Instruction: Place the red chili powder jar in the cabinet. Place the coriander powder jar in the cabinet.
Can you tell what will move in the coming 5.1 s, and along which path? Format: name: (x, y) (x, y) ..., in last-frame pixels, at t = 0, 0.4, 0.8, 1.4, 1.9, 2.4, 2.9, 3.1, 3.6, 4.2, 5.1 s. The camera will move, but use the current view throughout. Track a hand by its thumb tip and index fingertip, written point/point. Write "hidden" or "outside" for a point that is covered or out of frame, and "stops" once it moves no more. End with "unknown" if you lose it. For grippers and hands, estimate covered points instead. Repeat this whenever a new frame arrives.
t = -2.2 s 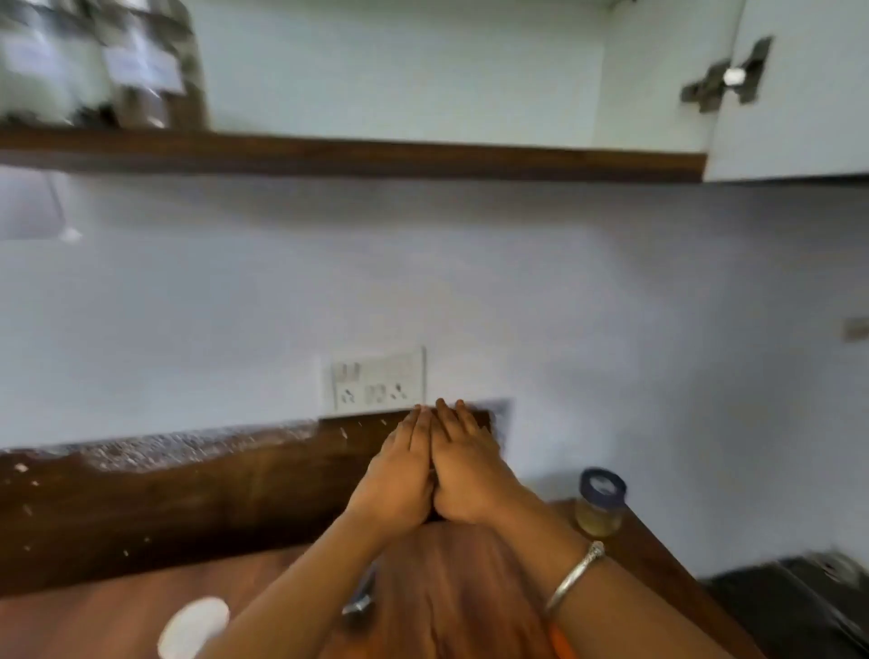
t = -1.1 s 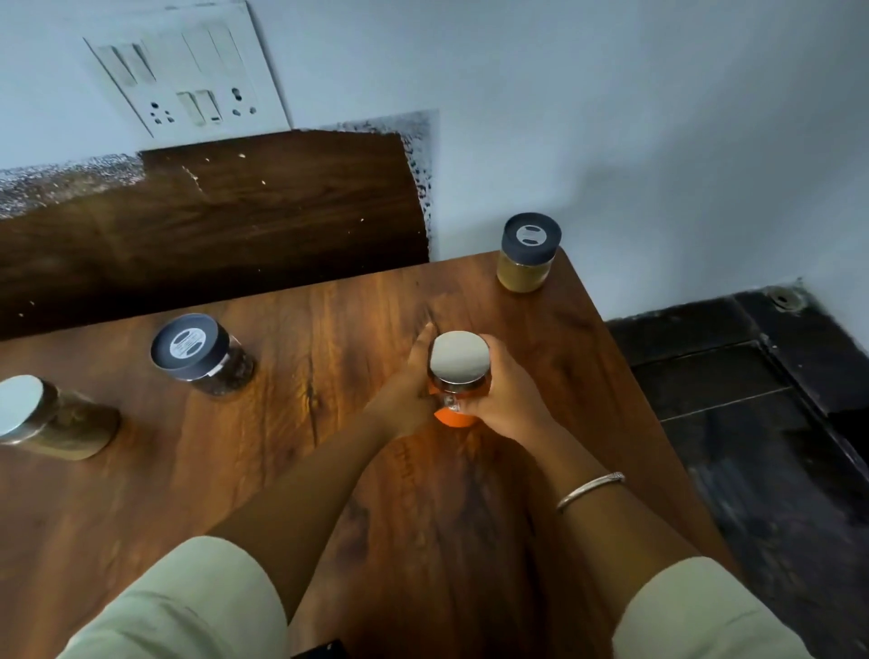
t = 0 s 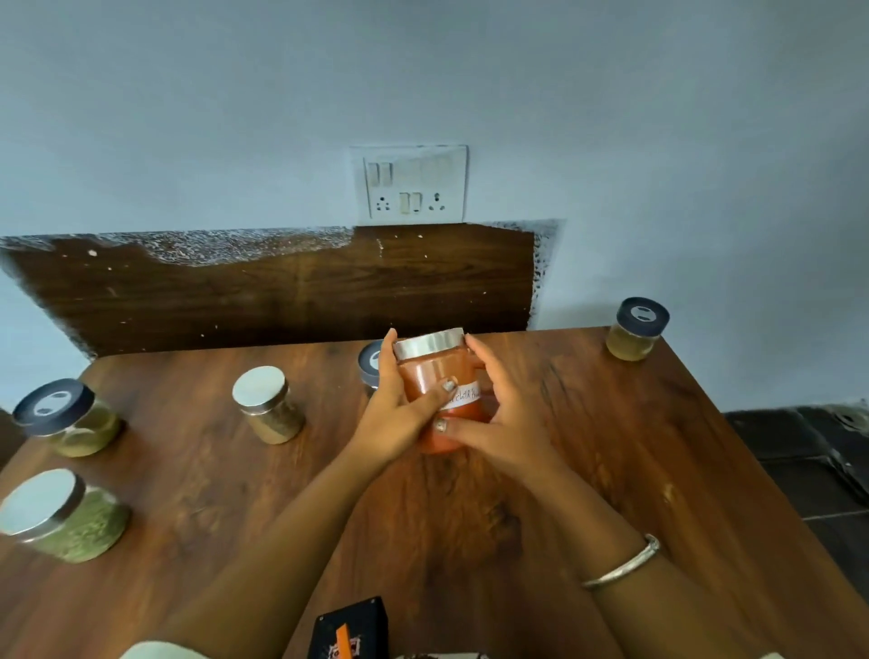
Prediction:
red chili powder jar with steel lid: (440, 389) (447, 382) (435, 379) (420, 339) outside outside outside outside outside outside outside
left hand: (451, 383)/(393, 323) (433, 404)/(394, 321) (431, 446)/(375, 311) (422, 403)/(359, 262) outside outside outside outside outside outside (663, 337)/(665, 303)
right hand: (431, 419)/(468, 333) (419, 438)/(465, 331) (425, 466)/(454, 323) (409, 420)/(446, 266) (368, 56)/outside outside outside outside outside outside (638, 340)/(654, 297)

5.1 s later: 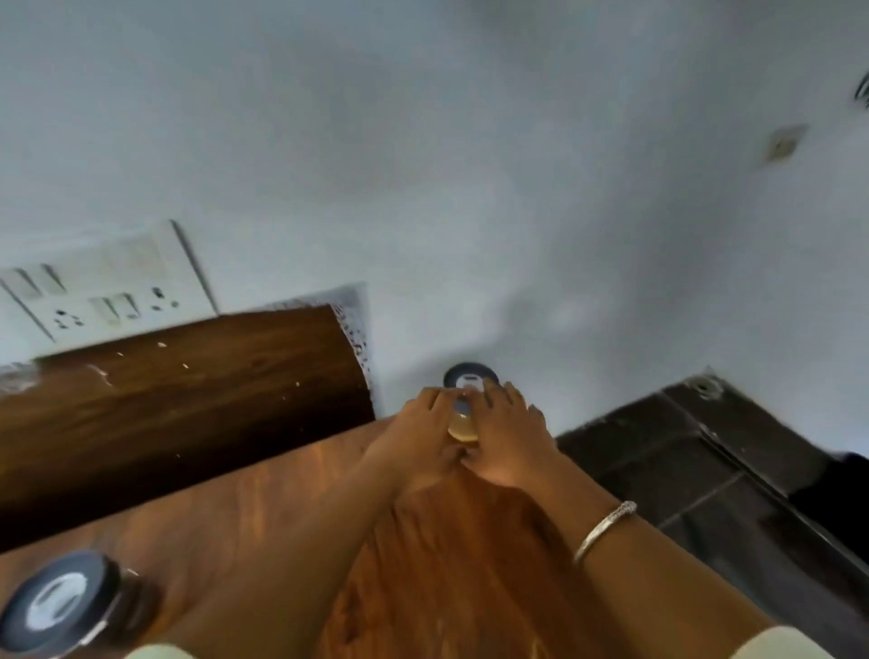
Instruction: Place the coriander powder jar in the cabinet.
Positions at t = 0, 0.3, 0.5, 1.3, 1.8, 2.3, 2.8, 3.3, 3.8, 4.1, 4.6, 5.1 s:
coriander powder jar with grey lid: (467, 401) (467, 401) (469, 400) (410, 485) outside outside outside outside outside outside hidden outside
left hand: (474, 440)/(473, 385) (471, 447)/(457, 384) (467, 436)/(462, 392) (368, 481)/(357, 477) outside outside outside outside unknown
right hand: (451, 446)/(461, 377) (471, 440)/(490, 375) (470, 436)/(476, 383) (390, 532)/(421, 439) outside/(122, 631) outside outside outside unknown

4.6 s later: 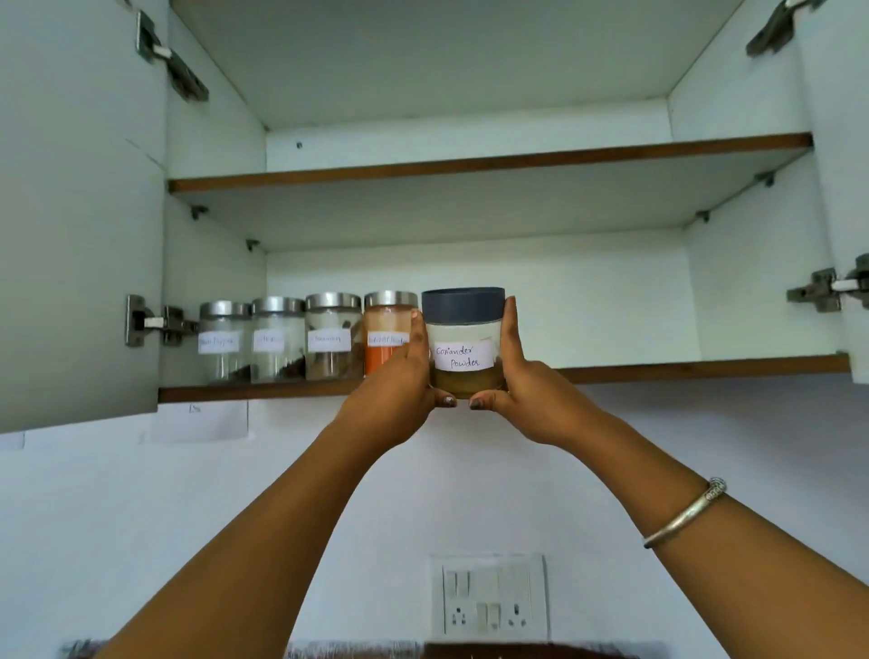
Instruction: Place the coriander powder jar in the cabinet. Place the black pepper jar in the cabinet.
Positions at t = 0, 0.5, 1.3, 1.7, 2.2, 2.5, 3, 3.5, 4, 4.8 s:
coriander powder jar with grey lid: (464, 342) (462, 330) (454, 333) stops
left hand: (450, 392)/(418, 298) (444, 364)/(430, 321) (432, 352)/(426, 354) (459, 397)/(437, 360) outside/(496, 617) outside outside outside outside outside
right hand: (464, 396)/(507, 291) (476, 358)/(488, 302) (457, 354)/(486, 353) (452, 404)/(489, 344) outside/(501, 607) outside outside outside outside outside

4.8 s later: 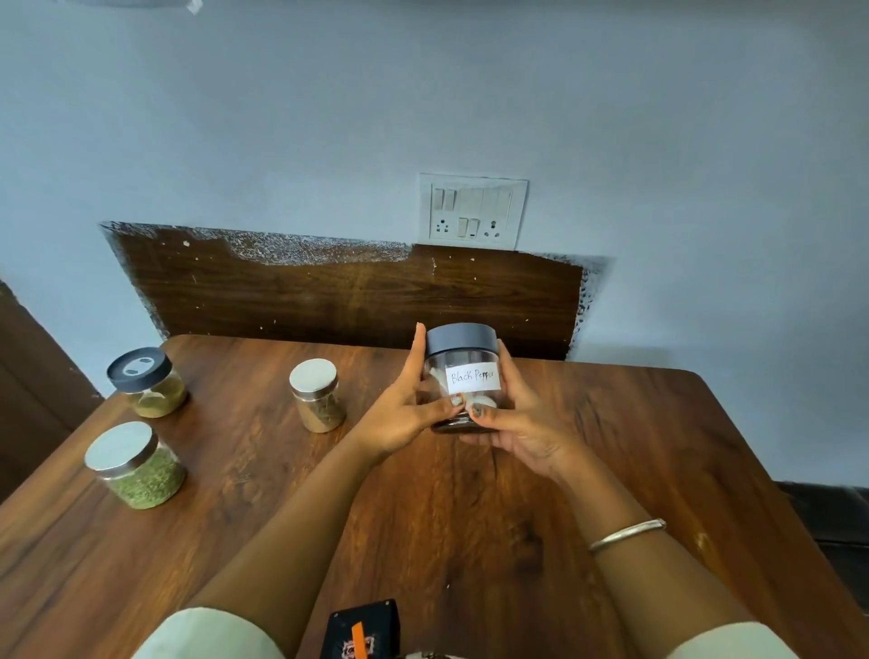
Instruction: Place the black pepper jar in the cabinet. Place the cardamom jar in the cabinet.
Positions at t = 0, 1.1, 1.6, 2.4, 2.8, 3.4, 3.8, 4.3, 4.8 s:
black pepper jar with grey lid: (464, 378) (520, 189) outside outside outside outside outside stops
left hand: (459, 406)/(423, 326) (514, 254)/(472, 128) outside outside outside outside (494, 45)/outside (312, 334)/(296, 276) (303, 409)/(293, 365)
right hand: (462, 420)/(487, 344) (505, 262)/(571, 140) outside outside outside outside (470, 90)/outside (303, 346)/(311, 278) (299, 412)/(323, 358)

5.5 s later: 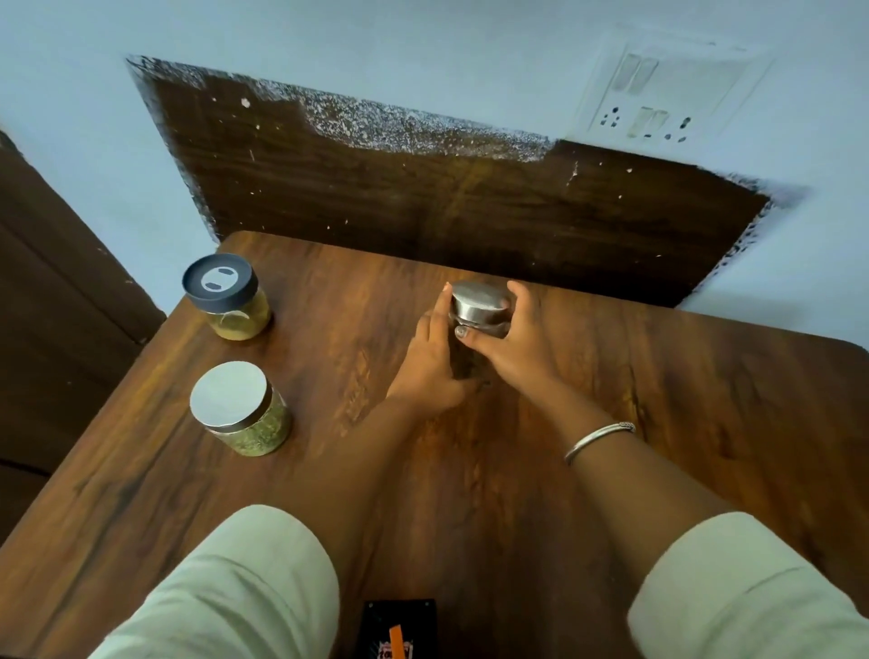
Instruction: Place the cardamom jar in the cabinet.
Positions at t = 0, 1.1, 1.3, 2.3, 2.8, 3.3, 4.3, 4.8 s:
steel-lidded jar of brown spice (cinnamon label): (478, 326) (679, 370) (713, 386) (866, 353) outside hidden hidden hidden
left hand: (491, 376)/(445, 283) (676, 405)/(603, 302) (715, 423)/(627, 308) (826, 404)/(765, 247) outside unknown
right hand: (459, 327)/(507, 277) (656, 422)/(698, 294) (699, 450)/(719, 300) (844, 420)/outside outside unknown

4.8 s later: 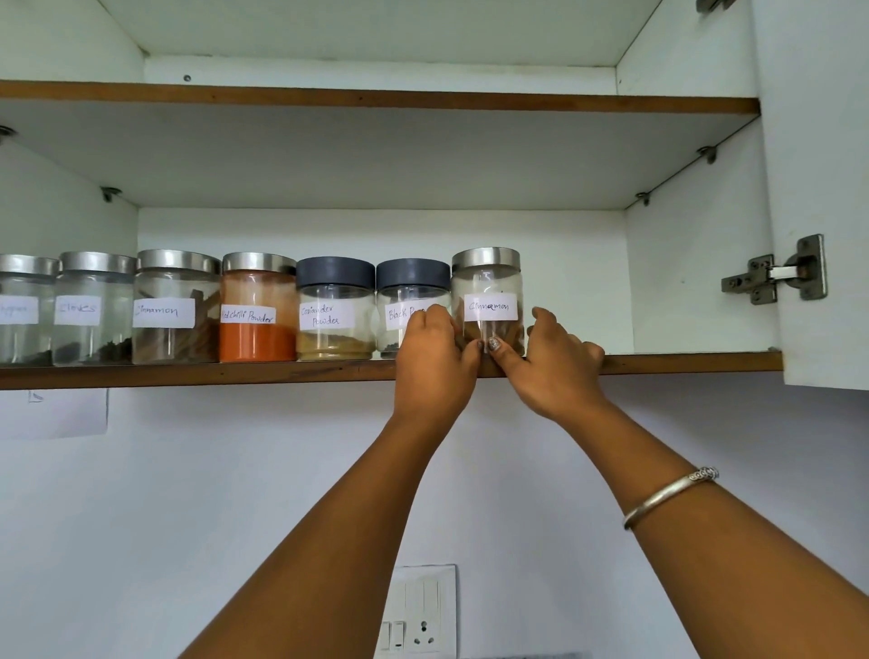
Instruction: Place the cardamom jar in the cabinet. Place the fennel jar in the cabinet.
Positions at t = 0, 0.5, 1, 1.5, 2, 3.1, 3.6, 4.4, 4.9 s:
left hand: (470, 333)/(452, 329) (470, 338)/(446, 314) (476, 368)/(472, 335) (263, 505)/(263, 441) outside outside outside unknown
right hand: (491, 333)/(533, 310) (499, 337)/(529, 304) (467, 387)/(522, 319) (239, 538)/(257, 423) outside outside outside unknown

